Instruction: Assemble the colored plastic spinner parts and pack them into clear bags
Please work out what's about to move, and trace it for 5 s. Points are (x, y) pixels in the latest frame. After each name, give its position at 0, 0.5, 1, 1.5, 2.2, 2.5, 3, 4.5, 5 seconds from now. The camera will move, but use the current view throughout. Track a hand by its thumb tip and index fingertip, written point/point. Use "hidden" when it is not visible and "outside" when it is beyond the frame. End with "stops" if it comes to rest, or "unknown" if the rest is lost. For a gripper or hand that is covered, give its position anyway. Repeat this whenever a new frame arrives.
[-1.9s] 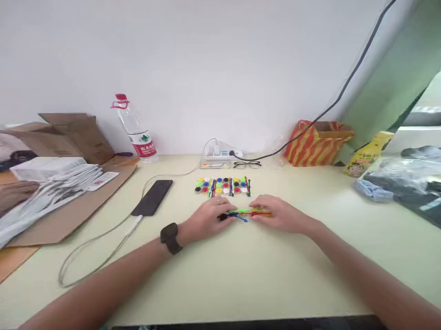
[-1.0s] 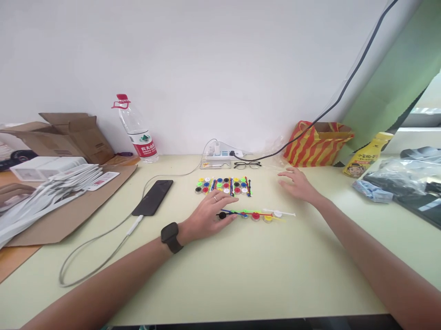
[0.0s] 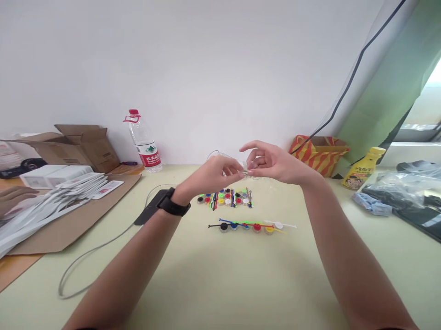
clear plastic bag: (249, 180) (234, 169) (236, 159) (236, 161) (246, 193) (250, 197) (252, 188) (254, 174) (250, 177)
left hand: (247, 176)/(246, 176) (224, 170)/(222, 173) (234, 178)/(230, 185) (229, 182)/(230, 179) (232, 202)/(237, 197) (233, 199)/(238, 195) (228, 188)/(235, 182) (258, 193)/(252, 154) (252, 196)/(251, 158)
right hand: (249, 174)/(241, 153) (253, 185)/(249, 182) (249, 175)/(247, 167) (252, 184)/(247, 171) (256, 175)/(253, 169) (256, 177)/(253, 176) (271, 182)/(261, 171) (260, 161)/(259, 148) (258, 174)/(253, 160)

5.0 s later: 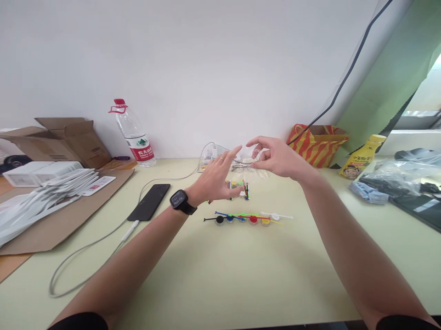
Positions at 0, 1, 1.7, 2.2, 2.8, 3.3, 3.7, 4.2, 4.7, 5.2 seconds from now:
clear plastic bag: (243, 169) (216, 171) (220, 174) (219, 177) (221, 179) (216, 179) (215, 180) (218, 182) stops
blue plastic spinner: (230, 218) (230, 219) (249, 146) (236, 170) (215, 187) hidden hidden hidden (212, 191) (212, 192)
black plastic spinner: (219, 219) (219, 219) (219, 219) (219, 219) (219, 219) (219, 219) (222, 218) (253, 152) (239, 168) (242, 163)
left hand: (246, 189)/(244, 148) (208, 188)/(214, 162) (212, 182)/(225, 172) (219, 181)/(233, 177) (222, 183)/(234, 180) (218, 174)/(229, 172) (216, 175)/(229, 172) (215, 176)/(229, 173) (219, 175)/(235, 173) (220, 181)/(236, 176)
right hand: (251, 166)/(247, 150) (221, 219)/(213, 214) (259, 141)/(260, 138) (246, 167)/(245, 164) (249, 166)/(247, 165) (220, 210)/(214, 213) (213, 217)/(206, 217) (261, 147)/(264, 148) (251, 164)/(250, 163) (255, 157)/(253, 158)

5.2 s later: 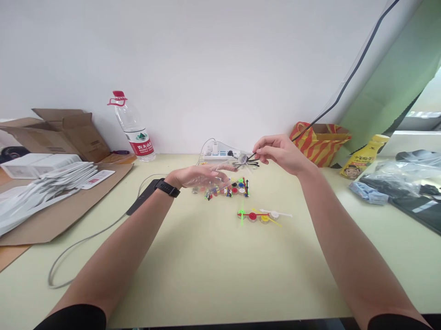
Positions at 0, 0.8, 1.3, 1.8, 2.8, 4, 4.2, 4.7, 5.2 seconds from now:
clear plastic bag: (219, 180) (219, 181) (217, 180) (218, 181) (221, 180) (219, 179) (221, 180) (223, 181) (229, 182)
black plastic spinner: (243, 159) (219, 183) (217, 181) (218, 183) (225, 181) (222, 180) (222, 181) hidden hidden
green plastic spinner: (242, 214) (243, 212) (237, 201) (232, 194) (223, 180) (222, 178) (222, 179) (224, 182) (226, 183)
red plastic spinner: (252, 216) (252, 216) (252, 216) (252, 216) (252, 216) (258, 187) (274, 167) (255, 162) (237, 170)
yellow plastic spinner: (265, 218) (265, 218) (265, 218) (265, 218) (265, 218) (255, 198) (266, 215) stops
left hand: (221, 177)/(237, 172) (220, 170)/(233, 168) (217, 168)/(232, 168) (220, 175)/(234, 173) (227, 173)/(241, 168) (223, 173)/(237, 167) (224, 176)/(239, 169) (227, 180)/(241, 171) (234, 183)/(248, 176)
right hand: (257, 153)/(255, 154) (248, 201)/(242, 200) (247, 200)/(247, 199) unknown

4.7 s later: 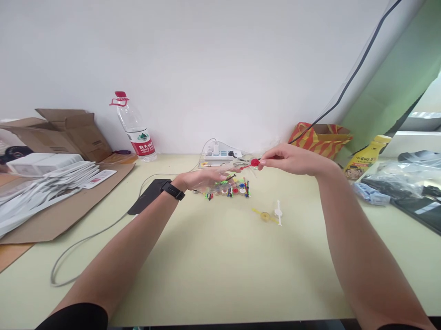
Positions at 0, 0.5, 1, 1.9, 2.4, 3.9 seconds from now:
clear plastic bag: (223, 182) (229, 182) (229, 180) (219, 191) (225, 197) (227, 202)
blue plastic spinner: hidden hidden hidden (213, 195) (219, 207) (220, 212)
black plastic spinner: hidden hidden hidden (212, 192) (215, 203) (215, 207)
green plastic spinner: (224, 182) (226, 184) (228, 185) (227, 199) (228, 209) (232, 214)
red plastic spinner: (255, 162) (237, 170) (231, 176) (223, 197) (226, 206) (228, 211)
yellow plastic spinner: (265, 216) (265, 216) (265, 216) (258, 212) (255, 151) (233, 205)
white plastic spinner: (278, 213) (278, 213) (278, 213) (278, 213) (278, 213) (255, 177)
left hand: (227, 180)/(241, 171) (234, 184)/(249, 176) (231, 168)/(245, 175) (233, 212)/(231, 208) (234, 215)/(231, 201) (235, 220)/(230, 210)
right hand: (261, 165)/(266, 174) (246, 165)/(253, 173) (247, 165)/(247, 165) (259, 217)/(265, 216) (255, 151)/(256, 156) (265, 174)/(263, 169)

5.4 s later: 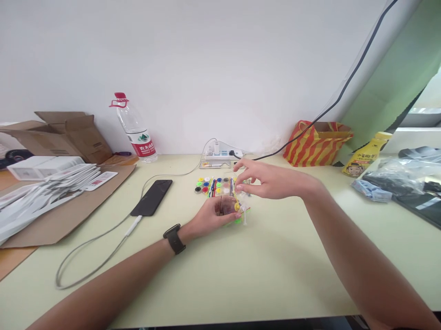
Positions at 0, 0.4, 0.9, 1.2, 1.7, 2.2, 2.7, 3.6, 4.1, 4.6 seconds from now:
clear plastic bag: (233, 204) (232, 210) (245, 208) (244, 210) (239, 223) (244, 213) (246, 215) (244, 217) (245, 219) (243, 213)
blue plastic spinner: hidden hidden hidden hidden (235, 232) (237, 229) (240, 225) hidden hidden hidden
black plastic spinner: (222, 206) (219, 216) (234, 210) (233, 216) (228, 228) (233, 216) (237, 205) (234, 210) (234, 212) (232, 208)
green plastic spinner: (238, 220) (234, 226) (252, 219) (250, 222) (247, 230) (250, 223) (255, 225) (248, 225) (250, 228) (247, 223)
red plastic spinner: hidden (231, 220) (245, 216) (244, 218) (240, 228) (244, 220) (246, 219) hidden hidden hidden
yellow plastic spinner: (238, 206) (234, 212) (246, 208) (243, 209) (239, 218) (243, 211) (246, 208) (244, 211) (245, 214) (245, 210)
white plastic spinner: (244, 207) (241, 214) (254, 210) (252, 214) (246, 219) (252, 213) (253, 217) (250, 216) (250, 220) (250, 214)
left hand: (242, 216)/(238, 212) (237, 201)/(239, 195) (238, 208)/(241, 196) (241, 212)/(245, 200) (241, 209)/(236, 215) (237, 204)/(243, 189) (241, 218)/(244, 204) (246, 221)/(244, 223) (248, 225)/(247, 222) (244, 217)/(242, 214)
right hand: (240, 188)/(242, 196) (246, 198)/(248, 201) (252, 193)/(253, 197) (253, 199)/(255, 202) (252, 199)/(254, 202) (251, 201)/(253, 206) (253, 198)/(252, 200) (249, 205)/(244, 201) (250, 214)/(239, 199) (255, 206)/(254, 205)

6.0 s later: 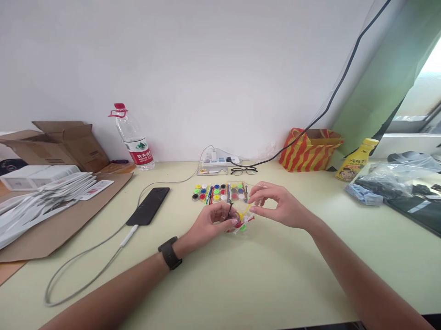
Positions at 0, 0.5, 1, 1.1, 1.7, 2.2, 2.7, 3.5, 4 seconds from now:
clear plastic bag: (240, 218) (239, 220) (229, 225) (229, 225) (231, 229) (230, 229) (232, 233) (230, 228) (231, 223)
blue plastic spinner: hidden hidden (218, 238) (218, 237) (222, 243) (221, 241) (223, 245) (219, 238) (222, 232)
black plastic spinner: (229, 215) (228, 217) (220, 229) (219, 228) (223, 235) (222, 235) (222, 238) (221, 232) (223, 227)
green plastic spinner: (243, 228) (243, 232) (235, 239) (234, 237) (239, 242) (239, 241) (240, 246) (236, 241) (238, 235)
red plastic spinner: (238, 224) (238, 227) (229, 234) (228, 232) (234, 238) (232, 237) (234, 242) (230, 236) (232, 230)
yellow plastic spinner: (240, 216) (240, 220) (231, 224) (230, 224) (234, 229) (233, 227) (234, 231) (232, 225) (233, 220)
white plastic spinner: (246, 219) (246, 222) (237, 228) (236, 226) (241, 231) (239, 229) (241, 234) (238, 229) (239, 222)
left hand: (238, 222)/(234, 220) (237, 219)/(231, 215) (226, 202)/(228, 210) (226, 203)/(228, 205) (219, 201)/(224, 201) (225, 202)/(225, 195) (228, 206)/(228, 206) (226, 205)/(227, 196) (221, 202)/(223, 200)
right hand: (252, 210)/(248, 206) (250, 207)/(249, 200) (243, 203)/(244, 206) (243, 202)/(243, 203) (248, 202)/(241, 201) (243, 204)/(239, 198) (241, 207)/(240, 207) (243, 205)/(238, 199) (247, 201)/(243, 202)

